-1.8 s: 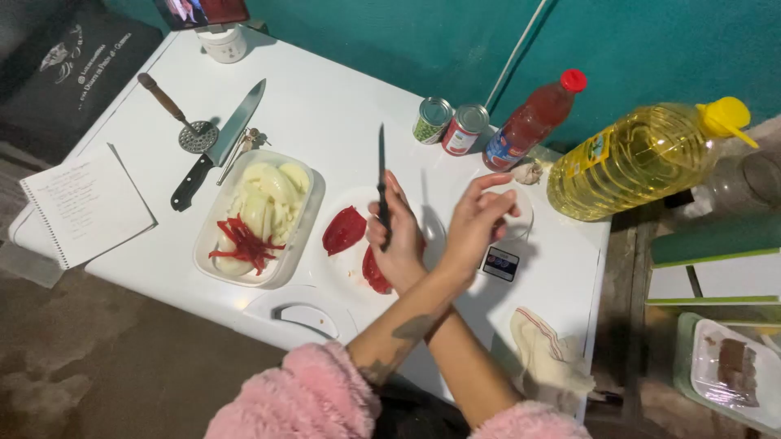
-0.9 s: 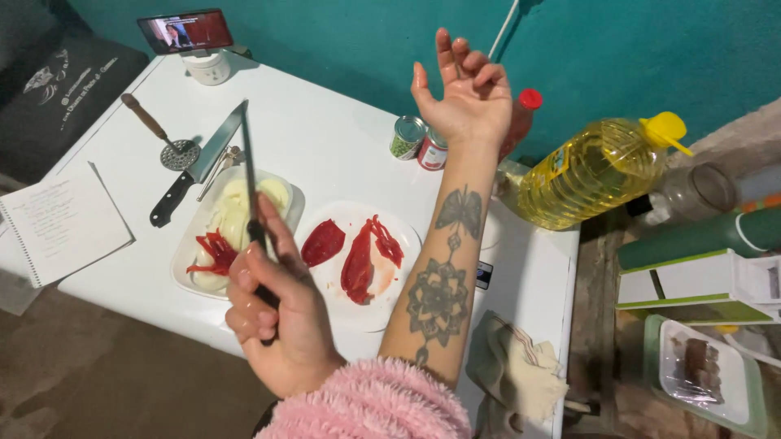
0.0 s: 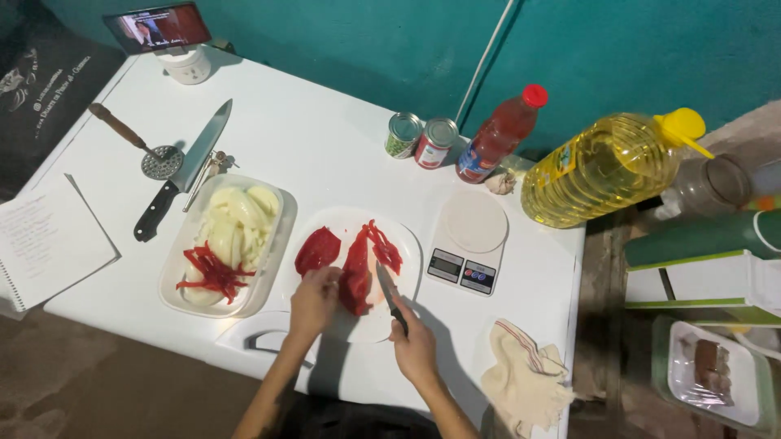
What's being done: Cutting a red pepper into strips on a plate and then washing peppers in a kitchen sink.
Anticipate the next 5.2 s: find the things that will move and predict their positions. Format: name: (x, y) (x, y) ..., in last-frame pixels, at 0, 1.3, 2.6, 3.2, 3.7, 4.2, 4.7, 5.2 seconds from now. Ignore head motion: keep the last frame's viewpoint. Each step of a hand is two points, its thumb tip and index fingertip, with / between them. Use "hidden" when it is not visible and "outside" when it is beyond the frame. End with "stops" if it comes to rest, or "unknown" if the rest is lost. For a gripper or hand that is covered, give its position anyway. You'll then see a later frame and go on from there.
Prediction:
small black-handled knife: (390, 299) (384, 300) (365, 260) (362, 257) (376, 277) (392, 306) (367, 257) (367, 260)
long red pepper piece: (355, 276) (348, 266) (351, 274) (345, 265) stops
left hand: (334, 281)/(337, 270) (362, 298)/(345, 272) (370, 288)/(351, 251) (367, 287)/(351, 246) stops
right hand: (394, 323)/(396, 296) (391, 322)/(389, 293) (378, 283)/(369, 258) (376, 282)/(368, 256) (392, 310)/(385, 281) (407, 339)/(397, 309) (377, 286)/(371, 261) (381, 290)/(372, 261)

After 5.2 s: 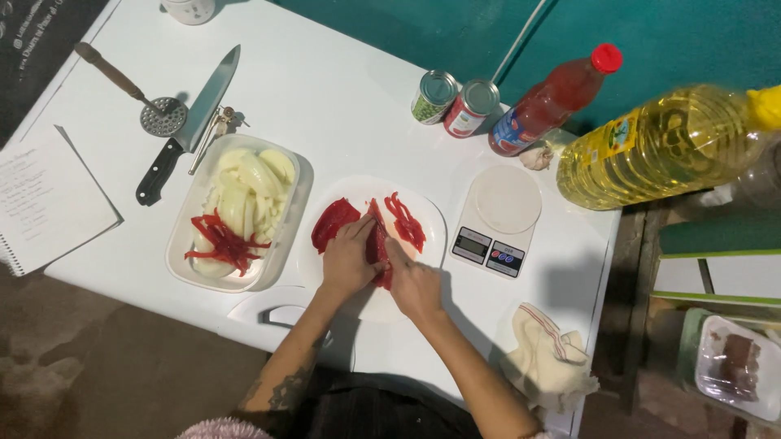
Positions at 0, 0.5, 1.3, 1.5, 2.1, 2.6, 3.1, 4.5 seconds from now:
small black-handled knife: (387, 238) (408, 283) (379, 233) (388, 244) (408, 290) (413, 250) (380, 232) (404, 253)
right hand: (400, 270)/(392, 239) (421, 319)/(415, 285) (393, 267)/(387, 239) (400, 276)/(392, 246) (423, 328)/(415, 294) (422, 282)/(417, 259) (389, 266)/(387, 237) (411, 286)/(405, 261)

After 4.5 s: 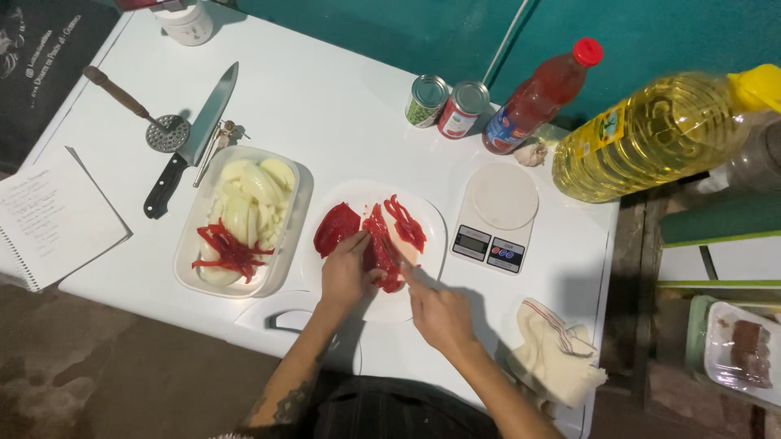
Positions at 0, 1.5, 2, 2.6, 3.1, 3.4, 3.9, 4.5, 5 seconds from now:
small black-handled knife: (403, 261) (418, 299) (408, 258) (421, 298) (394, 262) (385, 253) (387, 258) (420, 303) (386, 255)
left hand: (384, 277)/(367, 233) (389, 276)/(371, 231) (386, 276)/(370, 234) (385, 268)/(368, 238) (383, 272)/(366, 238) (383, 274)/(369, 240) (381, 272)/(367, 236) (373, 264)/(367, 238) (378, 278)/(372, 245)
right hand: (414, 293)/(405, 268) (436, 332)/(424, 300) (419, 282)/(412, 258) (443, 327)/(429, 300) (411, 293)/(402, 269) (396, 280)/(389, 255) (402, 289)/(393, 261) (432, 328)/(423, 304) (398, 289)/(392, 261)

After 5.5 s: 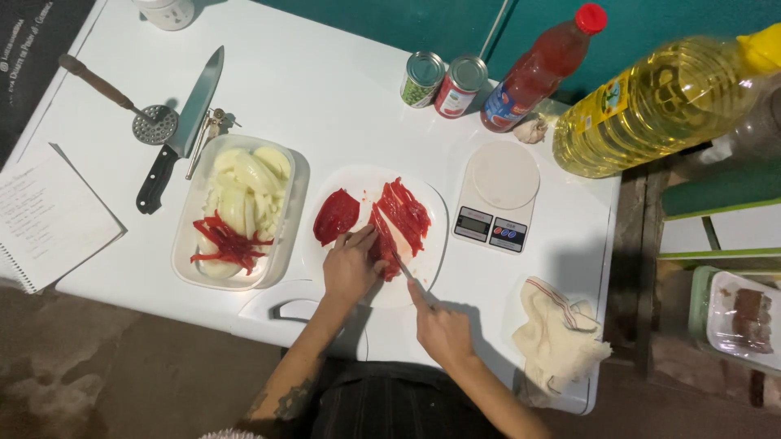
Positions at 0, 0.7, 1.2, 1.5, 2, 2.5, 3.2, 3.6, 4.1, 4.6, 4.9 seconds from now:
small black-handled knife: (409, 277) (410, 267) (384, 240) (390, 247) (419, 301) (392, 257) (403, 271) (411, 293) (415, 285) (400, 259) (394, 254)
left hand: (385, 267)/(374, 232) (385, 269)/(373, 237) (377, 273)/(375, 236) (385, 270)/(374, 237) (386, 267)/(372, 233) (385, 267)/(374, 236) (389, 264)/(376, 231) (396, 279)/(385, 250) (398, 268)/(395, 258) (395, 262)/(384, 244) (397, 272)/(385, 245)
right hand: (425, 312)/(414, 278) (425, 300)/(416, 270) (397, 274)/(391, 244) (403, 280)/(395, 249) (437, 325)/(424, 302) (403, 286)/(395, 259) (418, 304)/(408, 270) (429, 327)/(417, 296) (429, 323)/(422, 291) (418, 293)/(409, 266) (410, 283)/(400, 260)

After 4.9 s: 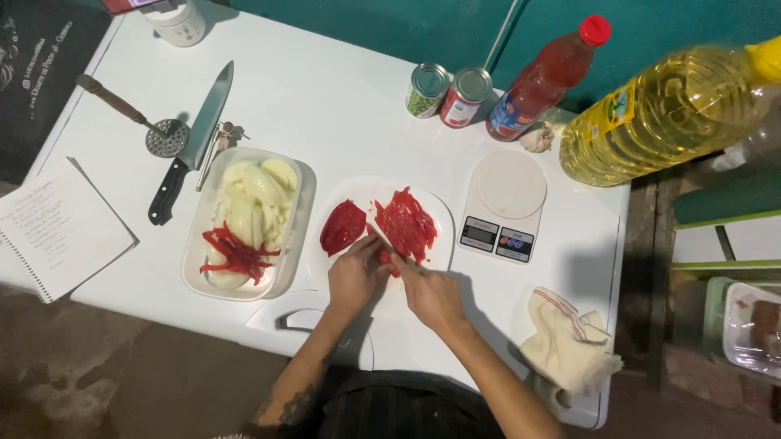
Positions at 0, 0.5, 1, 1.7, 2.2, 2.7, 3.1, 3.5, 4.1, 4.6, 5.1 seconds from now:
small black-handled knife: (389, 249) (383, 238) (425, 296) (385, 244) (421, 290) (401, 263) (379, 244) (390, 262) (435, 292) (397, 265) (386, 261)
left hand: (393, 266)/(380, 240) (389, 267)/(377, 237) (390, 266)/(372, 233) (391, 268)/(374, 235) (390, 266)/(372, 231) (388, 269)/(372, 240) (382, 264)/(375, 242) (381, 267)/(375, 243) (386, 266)/(376, 239) (384, 269)/(385, 259) (382, 265)/(380, 256)
right hand: (406, 277)/(396, 254) (397, 269)/(391, 245) (453, 330)/(434, 300) (402, 271)/(392, 247) (444, 323)/(429, 291) (415, 292)/(407, 266) (398, 274)/(385, 250) (409, 293)/(393, 262) (444, 315)/(433, 293) (414, 290)/(404, 268) (410, 284)/(393, 261)

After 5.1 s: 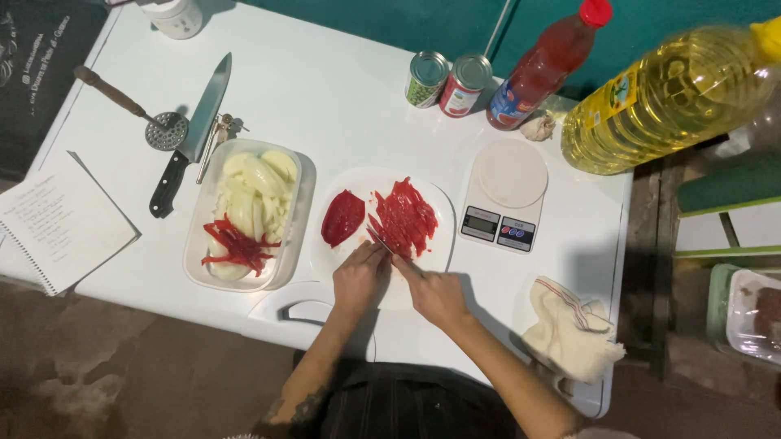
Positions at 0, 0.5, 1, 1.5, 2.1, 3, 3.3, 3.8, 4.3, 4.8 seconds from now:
small black-handled knife: (389, 251) (409, 266) (427, 287) (394, 252) (394, 253) (420, 282) (421, 280) (443, 276) (416, 266) (411, 261)
left hand: (385, 255)/(384, 247) (384, 255)/(382, 243) (382, 254)/(380, 245) (395, 267)/(393, 262) (392, 264)/(390, 261) (394, 266)/(389, 260) (393, 265)/(387, 259) (384, 265)/(389, 244) stops
right hand: (413, 275)/(397, 252) (439, 297)/(419, 270) (455, 313)/(435, 288) (412, 281)/(400, 257) (418, 281)/(403, 256) (452, 311)/(432, 284) (451, 308)/(431, 282) (447, 310)/(442, 284) (428, 297)/(421, 273) (426, 296)/(417, 271)

